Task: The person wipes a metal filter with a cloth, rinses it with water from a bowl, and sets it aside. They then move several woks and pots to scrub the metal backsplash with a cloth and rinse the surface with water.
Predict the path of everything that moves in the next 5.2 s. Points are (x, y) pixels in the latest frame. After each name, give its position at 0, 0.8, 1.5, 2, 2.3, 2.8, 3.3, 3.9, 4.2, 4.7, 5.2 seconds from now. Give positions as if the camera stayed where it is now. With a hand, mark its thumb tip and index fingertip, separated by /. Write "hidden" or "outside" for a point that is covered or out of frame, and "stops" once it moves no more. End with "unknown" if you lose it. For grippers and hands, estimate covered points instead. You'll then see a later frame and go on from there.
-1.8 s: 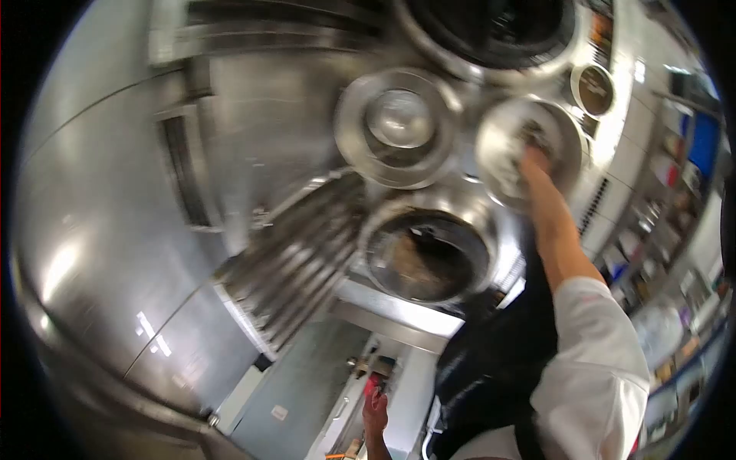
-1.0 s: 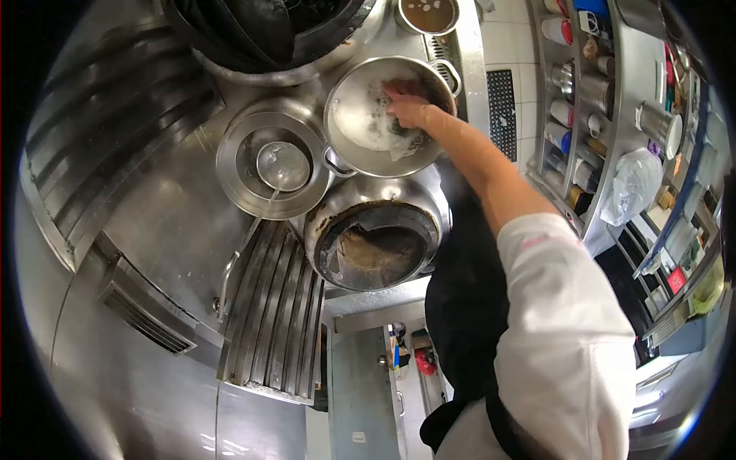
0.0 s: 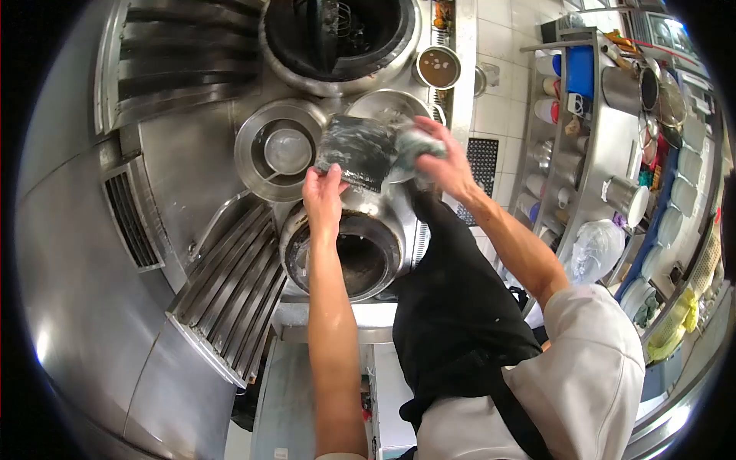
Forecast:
dark scouring pad with pale blue cloth: (374, 153) (295, 215) hidden (78, 118) hidden hidden hidden hidden hidden hidden hidden
left hand: (342, 167)/(340, 166) (91, 332)/(60, 329) unknown
right hand: (419, 162)/(421, 137) (290, 223)/(281, 196) unknown

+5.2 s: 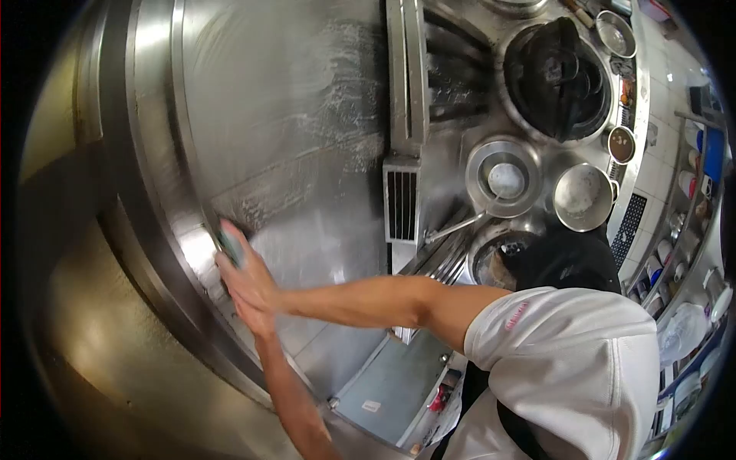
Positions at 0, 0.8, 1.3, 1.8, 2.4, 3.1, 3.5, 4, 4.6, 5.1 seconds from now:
dark scouring pad with pale blue cloth: (233, 242) (197, 175) (185, 51) outside (214, 93) outside outside outside (208, 14) (223, 27)
left hand: (252, 291)/(229, 277) (250, 301)/(223, 278) (249, 301)/(221, 274) (229, 254)/(198, 223) (227, 252)/(198, 223) (229, 248)/(204, 235) (227, 252)/(203, 232) (230, 254)/(203, 226) (227, 253)/(203, 236) (225, 249)/(198, 222)
right hand: (217, 253)/(223, 224) (190, 195)/(199, 155) (159, 70)/(184, 43) outside (214, 105)/(186, 79) outside (192, 32)/outside outside (227, 47)/(186, 43) (220, 93)/(183, 71)

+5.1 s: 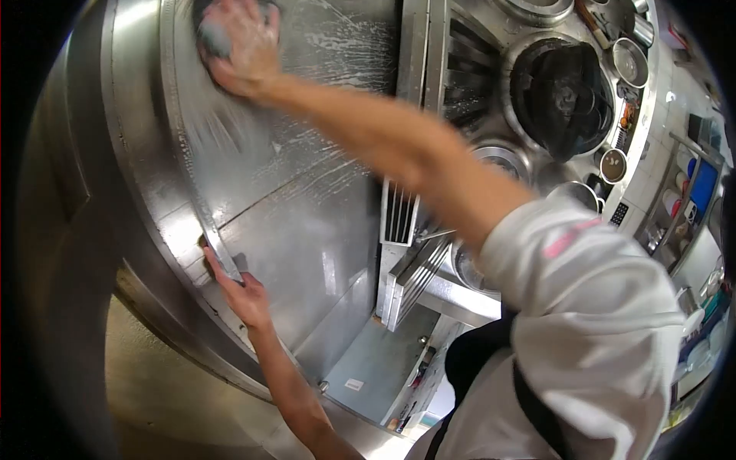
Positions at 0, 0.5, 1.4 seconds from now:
dark scouring pad with pale blue cloth: (228, 25) outside (381, 26)
left hand: (238, 275)/(210, 254) (238, 274)/(207, 254) (235, 291)/(212, 288)

